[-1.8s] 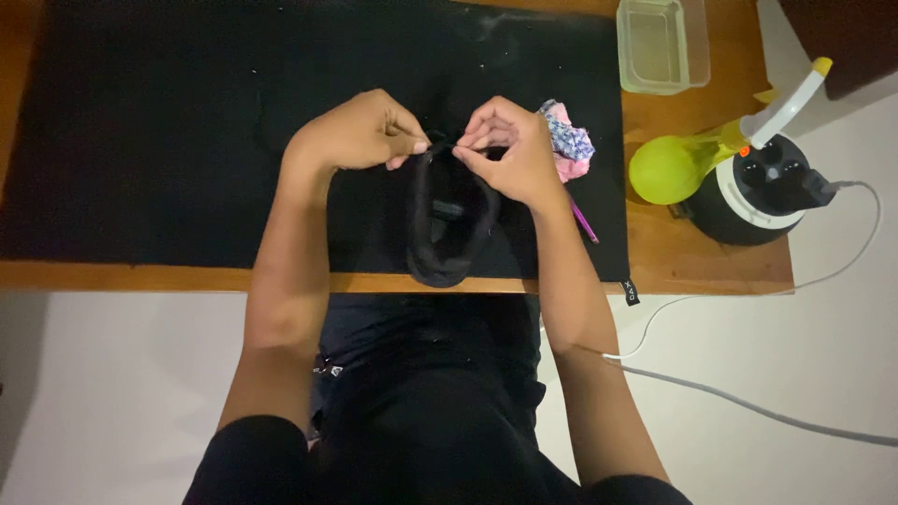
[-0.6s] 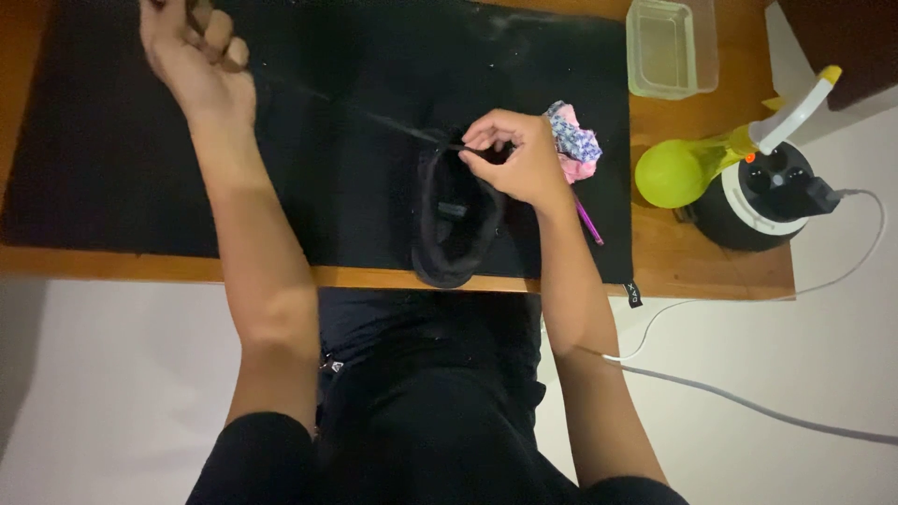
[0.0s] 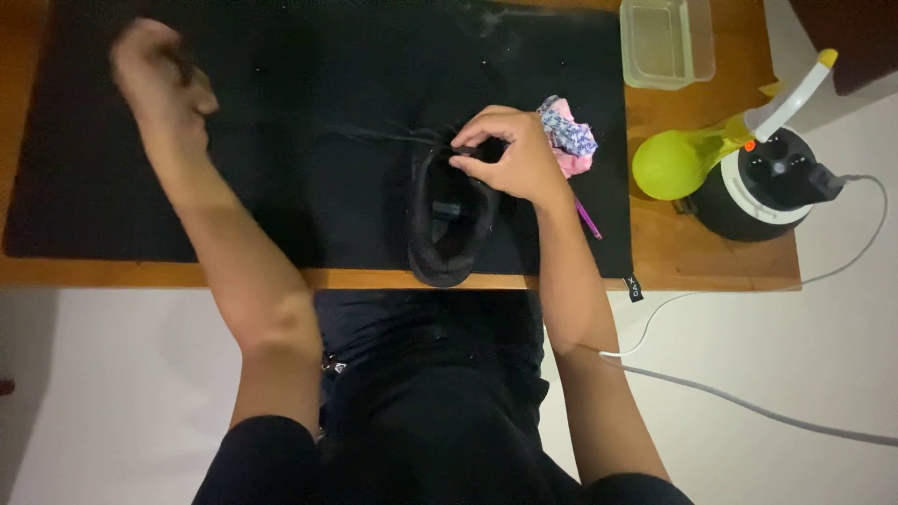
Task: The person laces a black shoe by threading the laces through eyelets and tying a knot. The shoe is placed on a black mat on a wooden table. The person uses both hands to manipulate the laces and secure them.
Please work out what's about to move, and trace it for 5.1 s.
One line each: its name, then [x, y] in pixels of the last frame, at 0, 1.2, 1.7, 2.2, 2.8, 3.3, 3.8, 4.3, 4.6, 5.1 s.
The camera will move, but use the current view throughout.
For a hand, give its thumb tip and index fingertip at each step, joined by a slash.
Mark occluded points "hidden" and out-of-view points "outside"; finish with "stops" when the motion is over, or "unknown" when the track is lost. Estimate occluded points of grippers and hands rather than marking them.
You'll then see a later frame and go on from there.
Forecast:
black shoelace: [400, 136] [417, 140] [469, 136] [482, 152] [485, 151] [497, 146] [507, 148] [503, 141] [524, 136] [524, 159]
left hand: [151, 41]/[173, 41] [103, 20]/[91, 10] [462, 125]/[465, 127] [465, 160]/[458, 165] [479, 160]/[475, 163] [477, 147]/[479, 145] [424, 87]/[461, 110] [456, 176]/[462, 109] [453, 175]/[459, 115] [444, 164]/[431, 143]
right hand: [449, 161]/[453, 148] [447, 158]/[453, 148] [472, 155]/[489, 171] [505, 168]/[503, 142] [494, 162]/[499, 142] [512, 135]/[514, 140] [659, 81]/[648, 83] [540, 122]/[545, 121] [651, 81]/[646, 83] [653, 105]/[605, 102]

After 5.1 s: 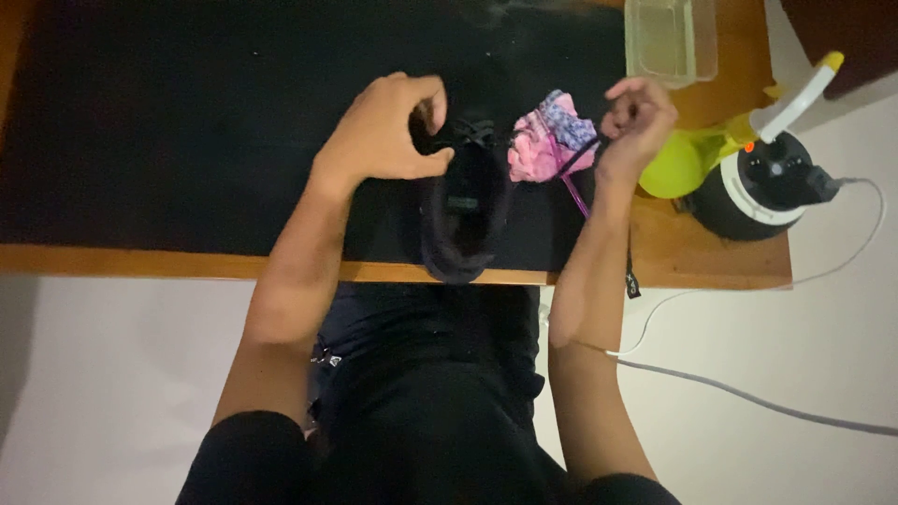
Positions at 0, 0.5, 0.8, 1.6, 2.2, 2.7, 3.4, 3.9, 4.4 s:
black shoelace: [526, 151] [460, 137] [448, 144] [449, 142] [433, 145] [412, 143] [436, 143] [445, 150] [416, 146]
left hand: [446, 155]/[434, 133] [433, 154]/[437, 157] [432, 152]/[435, 159] [438, 147]/[433, 153] [411, 99]/[396, 105] [337, 86]/[336, 101] [405, 136]/[397, 148] [431, 161]/[429, 162] [338, 137]/[336, 154]
right hand: [657, 100]/[609, 96] [480, 131]/[494, 105] [450, 153]/[466, 146] stops

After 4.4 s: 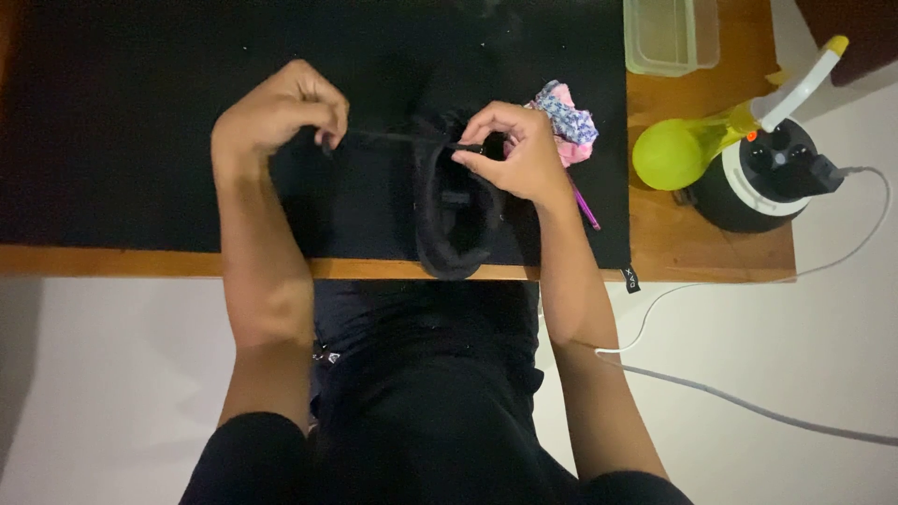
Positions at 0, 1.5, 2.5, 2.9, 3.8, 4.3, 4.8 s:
black shoelace: [414, 139] [441, 131] [431, 132] [479, 148] [484, 149] [491, 148] [524, 136]
left hand: [335, 131]/[333, 148] [284, 114]/[274, 91] [160, 5]/outside [472, 146]/[473, 146] [481, 158]/[480, 162] [483, 150]/[482, 157] [453, 132]/[452, 65]
right hand: [451, 152]/[464, 143] [489, 146]/[496, 147] [496, 145]/[498, 147] [501, 146]/[503, 146] [499, 146]/[498, 140] [501, 141]/[497, 145] [604, 88]/[599, 94]

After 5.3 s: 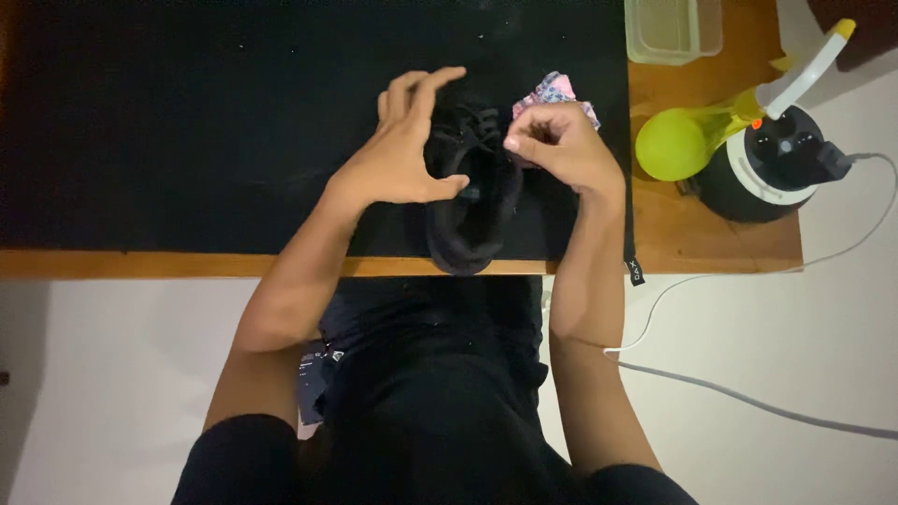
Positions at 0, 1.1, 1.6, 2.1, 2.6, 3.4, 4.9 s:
black shoe: [471, 166] [473, 169] [441, 129] [442, 129] [442, 126] [444, 134] [440, 139]
black shoelace: [490, 135] [532, 147] [499, 103] [490, 100] [490, 100] [447, 94] [428, 109]
left hand: [461, 184]/[459, 76] [464, 158]/[457, 140] [407, 98]/[398, 108] [414, 94]/[404, 106] [422, 92]/[409, 111] [420, 106]/[423, 113] [415, 112]/[420, 108]
right hand: [506, 141]/[513, 146] [671, 107]/[674, 124] [639, 118]/[660, 131] [590, 81]/[577, 59] [587, 71]/[591, 70] [472, 104]/[481, 74] [427, 119]/[447, 106]

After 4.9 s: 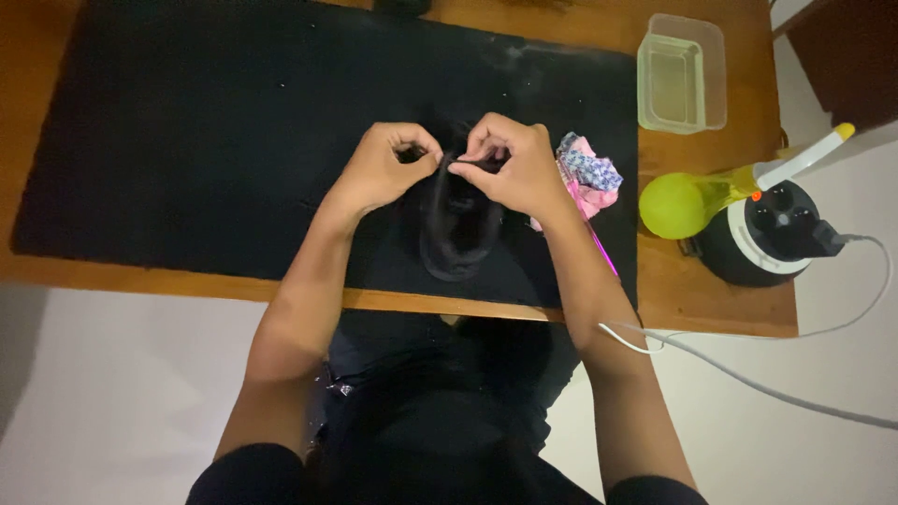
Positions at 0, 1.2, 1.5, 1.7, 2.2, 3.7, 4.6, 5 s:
black shoelace: [450, 156] [428, 150] [405, 145] [403, 146] [453, 150] [451, 137] [489, 155] [494, 153]
left hand: [439, 158]/[443, 155] [345, 90]/[344, 98] [200, 62]/[199, 51] [162, 67]/[160, 55] [346, 113]/[344, 89] [289, 57]/[276, 53] [484, 164]/[488, 166] [489, 160]/[491, 162]
right hand: [451, 167]/[471, 157] [462, 168]/[484, 158] [472, 159]/[480, 155] [475, 158]/[472, 155] [482, 154]/[474, 152] [494, 172]/[501, 171] [494, 175]/[501, 166] [499, 159]/[502, 159]

